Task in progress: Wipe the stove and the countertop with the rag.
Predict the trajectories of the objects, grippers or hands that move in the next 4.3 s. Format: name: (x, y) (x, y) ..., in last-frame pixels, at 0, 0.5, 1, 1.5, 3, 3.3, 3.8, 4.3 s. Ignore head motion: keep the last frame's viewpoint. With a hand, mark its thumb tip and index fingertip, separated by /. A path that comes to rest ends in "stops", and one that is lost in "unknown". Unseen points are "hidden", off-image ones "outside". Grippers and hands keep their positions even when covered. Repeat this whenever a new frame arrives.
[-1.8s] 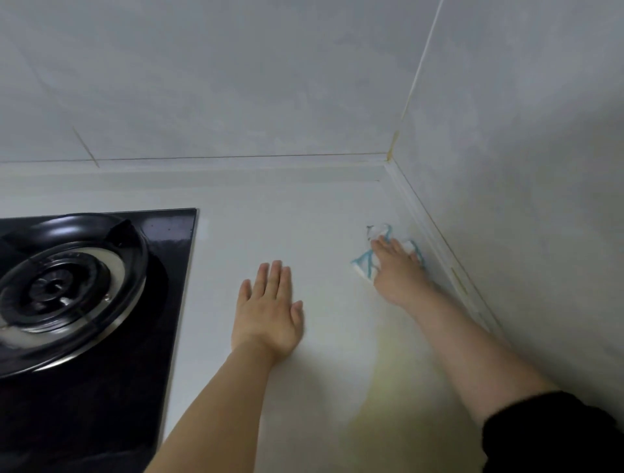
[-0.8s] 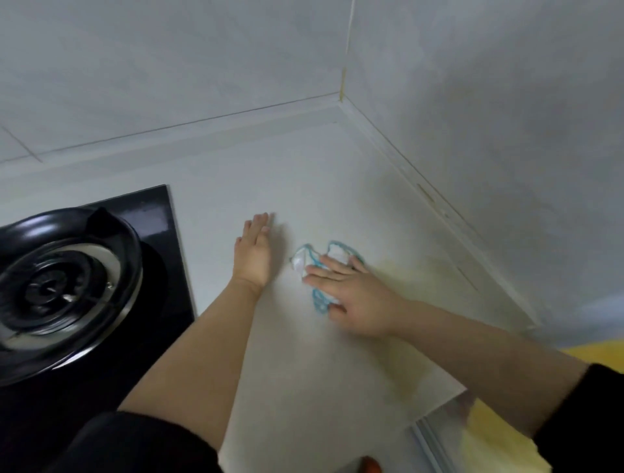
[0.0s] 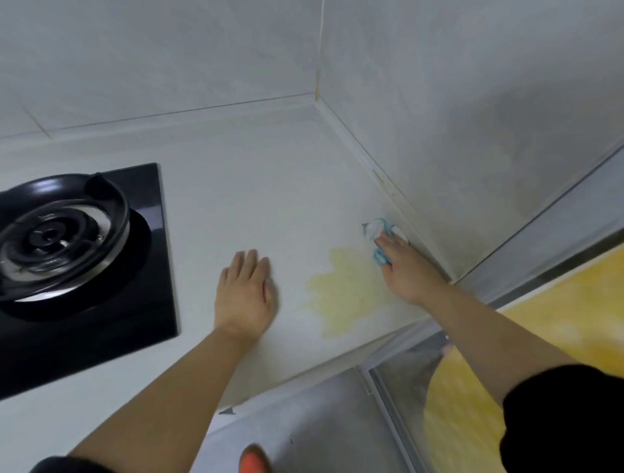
white rag with blue trim: (384, 239) (341, 247) (353, 234) (362, 238) (367, 232) (386, 195) (356, 164) (365, 184)
left hand: (267, 280)/(263, 270) (261, 310)/(258, 274) (261, 308)/(257, 270) (260, 304)/(255, 269) (295, 267)/(288, 245) (301, 215)/(295, 193) (307, 209)/(301, 195) (307, 209)/(302, 195)
right hand: (383, 259)/(376, 232) (335, 259)/(331, 244) (340, 253)/(335, 231) (367, 252)/(353, 237) (370, 254)/(367, 251) (387, 211)/(384, 199) (354, 182)/(354, 183) (362, 217)/(364, 189)

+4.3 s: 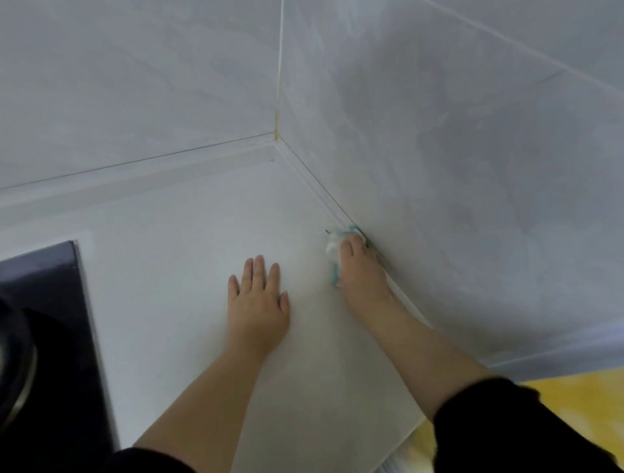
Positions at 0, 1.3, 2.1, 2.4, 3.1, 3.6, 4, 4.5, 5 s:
white rag with blue trim: (345, 248) (329, 315) (253, 348) (256, 345) outside outside outside hidden hidden
left hand: (284, 292)/(273, 264) (272, 297)/(269, 270) (209, 349)/(205, 315) outside/(197, 443) outside outside outside unknown
right hand: (345, 286)/(344, 255) (316, 371)/(328, 327) (271, 396)/(250, 367) (282, 378)/(259, 335) outside outside outside unknown

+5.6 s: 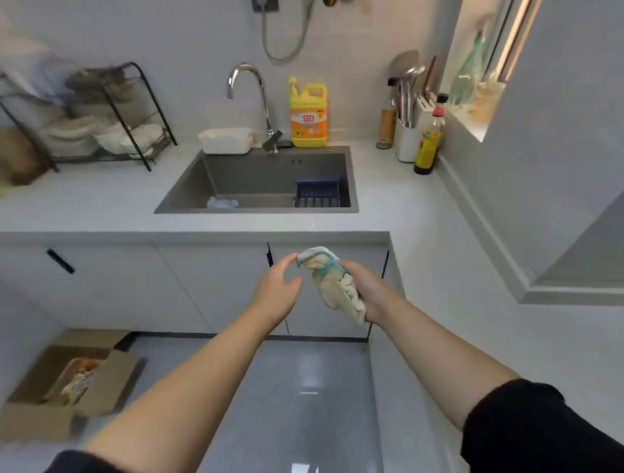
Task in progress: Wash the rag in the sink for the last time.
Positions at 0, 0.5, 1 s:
white rag with blue trim: (333, 282) (209, 207) (236, 184)
left hand: (298, 276)/(296, 253) (190, 201)/(193, 202) (224, 183)/(223, 178)
right hand: (335, 263)/(322, 274) (212, 175)/(202, 199) (247, 186)/(247, 184)

